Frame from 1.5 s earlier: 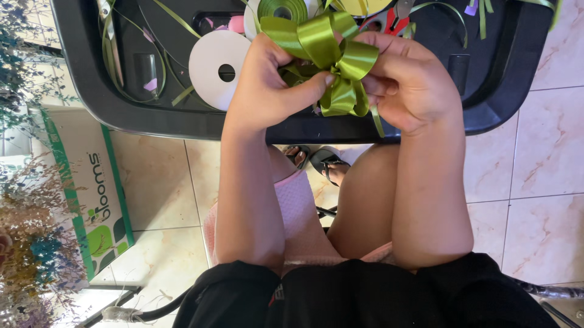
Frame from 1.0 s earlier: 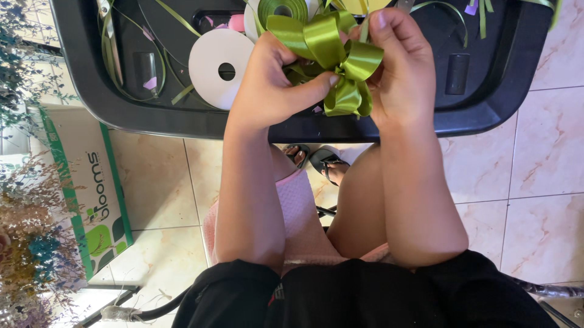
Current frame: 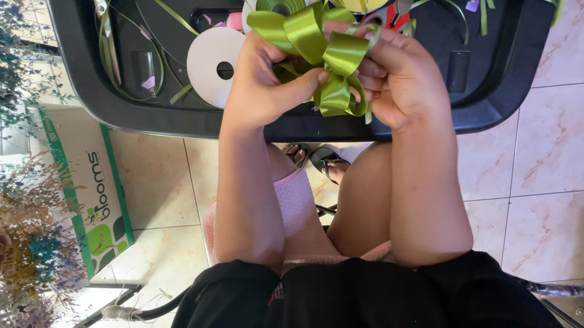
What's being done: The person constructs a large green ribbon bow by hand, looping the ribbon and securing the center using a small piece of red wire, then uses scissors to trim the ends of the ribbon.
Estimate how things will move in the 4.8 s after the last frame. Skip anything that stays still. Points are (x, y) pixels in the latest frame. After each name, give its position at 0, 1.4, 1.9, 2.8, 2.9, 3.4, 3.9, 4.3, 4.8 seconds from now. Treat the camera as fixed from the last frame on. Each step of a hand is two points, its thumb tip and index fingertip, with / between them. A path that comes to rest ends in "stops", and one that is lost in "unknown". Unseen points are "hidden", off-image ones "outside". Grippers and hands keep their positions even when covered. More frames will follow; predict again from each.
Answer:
green satin ribbon bow: (327, 58) (322, 50) (329, 53) (332, 84) (325, 87) outside outside outside (396, 44)
thin green ribbon strip: (372, 36) (372, 32) (389, 32) (405, 15) (348, 28) (407, 74) (422, 69) (443, 32) (413, 60)
left hand: (328, 70)/(330, 65) (322, 59)/(304, 73) (330, 64)/(314, 74) (332, 87)/(331, 87) (324, 86)/(323, 77) (367, 18)/(385, 12) (379, 30)/(409, 14) (389, 29)/(390, 51) (387, 37)/(398, 41)
right hand: (359, 33)/(334, 27) (392, 17)/(372, 28) (404, 5)/(411, 20) outside/(401, 26) outside/(382, 38) (435, 106)/(418, 109) unknown

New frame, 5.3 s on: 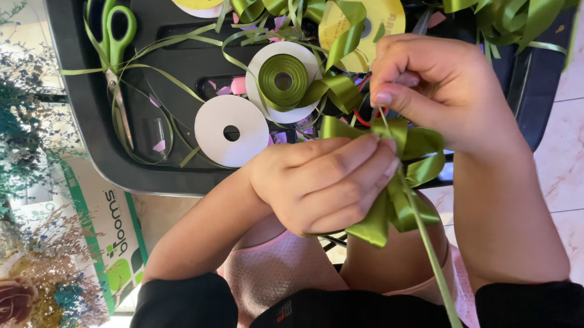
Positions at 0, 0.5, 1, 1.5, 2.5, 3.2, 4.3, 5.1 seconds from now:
green satin ribbon bow: (401, 178) (396, 192) (382, 200) (439, 172) (314, 89) (336, 132) (329, 111) (326, 112)
thin green ribbon strip: (409, 196) (413, 207) (411, 225) (404, 259) (212, 41) (317, 77) (327, 71) (321, 76)
left hand: (380, 178)/(391, 168) (379, 183)/(394, 170) (360, 188)/(391, 164) (370, 234)/(399, 225) (223, 59)/(248, 85) (318, 89)/(323, 103) (308, 76)/(312, 77) (312, 64)/(306, 77)
right hand: (372, 85)/(382, 104) (374, 108)/(381, 119) (370, 113)/(379, 125) (423, 101)/(429, 114) (368, 74)/(369, 86) (333, 98)/(322, 92) (346, 76)/(341, 71) (333, 72)/(345, 61)

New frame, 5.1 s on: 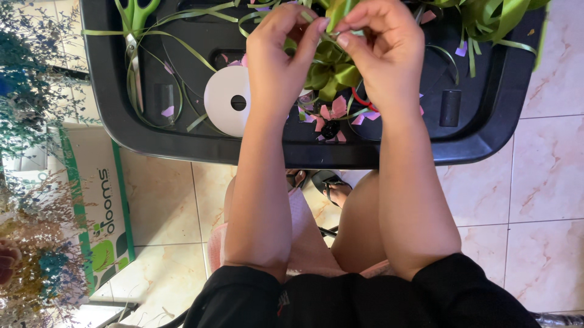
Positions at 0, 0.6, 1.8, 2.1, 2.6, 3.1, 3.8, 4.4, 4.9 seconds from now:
green satin ribbon bow: (330, 69) (335, 88) (332, 70) (331, 67) (341, 66) (345, 50) (352, 52) (348, 44) (354, 45)
thin green ribbon strip: (328, 35) (348, 70) (357, 59) (325, 62) hidden hidden hidden hidden hidden
left hand: (323, 19)/(316, 32) (319, 27)/(312, 45) (316, 45)/(297, 60) (319, 37)/(301, 53) (322, 25)/(325, 14) (340, 51)/(339, 32) (328, 63)/(340, 37) (342, 53)/(336, 35) (345, 46)/(344, 43)
right hand: (338, 37)/(350, 23) (368, 70)/(365, 68) (392, 54)/(391, 55) (335, 83)/(354, 58) (360, 49)/(361, 52) (367, 47)/(364, 41) (378, 42)/(399, 14) (358, 57)/(361, 34) (359, 51)/(366, 33)

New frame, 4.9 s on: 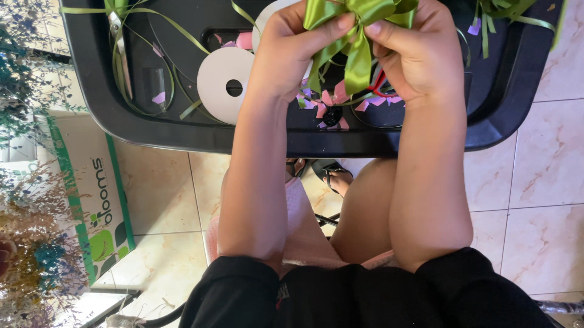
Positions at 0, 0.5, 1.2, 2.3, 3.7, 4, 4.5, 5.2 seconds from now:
green satin ribbon bow: (360, 20) (352, 23) (327, 17) (342, 50) hidden hidden hidden hidden
roll of wide green ribbon: hidden hidden hidden hidden (293, 33) (306, 37) (300, 36) (307, 39)
left hand: (350, 21)/(349, 18) (347, 38)/(335, 20) outside/(293, 17) (338, 49)/(336, 16) (303, 47)/outside (303, 55)/(316, 22) outside (289, 49)/(282, 45)
right hand: (365, 27)/(373, 6) (361, 31)/(362, 8) (330, 43)/(343, 36) (353, 45)/(366, 30) (341, 39)/(351, 40) (405, 10)/outside (542, 10)/(439, 61) (343, 21)/(352, 31)

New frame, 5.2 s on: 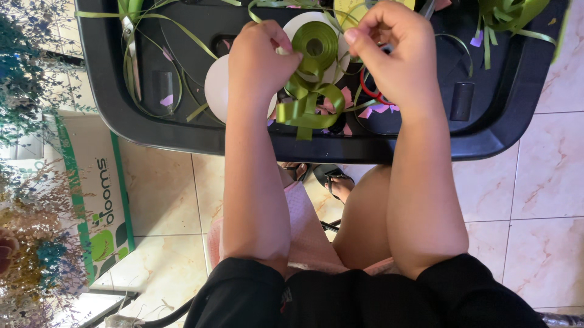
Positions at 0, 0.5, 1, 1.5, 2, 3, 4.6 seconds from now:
roll of wide green ribbon: (314, 47) (314, 48) (317, 47) (326, 48) (321, 54) (316, 53) (343, 47)
left hand: (296, 57)/(290, 53) (299, 62)/(291, 64) (293, 33)/(306, 61) (321, 49)/(325, 48) (310, 48)/(310, 29) (243, 49)/(258, 37) (326, 15)/(318, 31)
right hand: (350, 31)/(358, 41) (319, 88)/(314, 65) (346, 54)/(348, 44) (343, 38)/(354, 39) (326, 42)/(322, 35) (480, 68)/(451, 86) (358, 30)/(369, 37)

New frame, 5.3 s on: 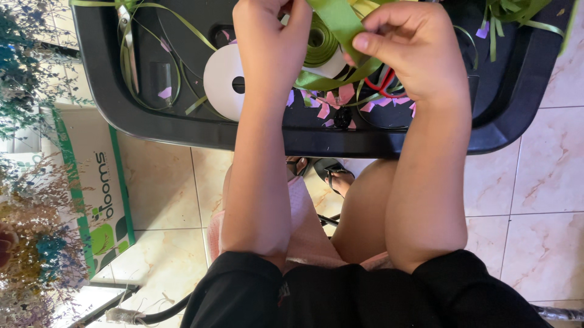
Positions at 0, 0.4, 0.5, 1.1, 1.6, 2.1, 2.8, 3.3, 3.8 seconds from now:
roll of wide green ribbon: (321, 36) (348, 34) (334, 31) (327, 36) (335, 40) (335, 45) (337, 37) (333, 38) (311, 38)
left hand: (296, 4)/(276, 27) outside/(336, 27) (321, 2)/(324, 18) (312, 2)/(321, 16) outside/(336, 20) (340, 1)/(326, 32) outside/(351, 0) outside/(339, 5) outside/(242, 21)
right hand: (349, 38)/(358, 40) (352, 10)/(358, 12) (355, 22)/(352, 12) (333, 52)/(348, 47) (355, 6)/(357, 16) (351, 10)/(357, 29) outside/(364, 3) (344, 23)/outside (415, 1)/outside

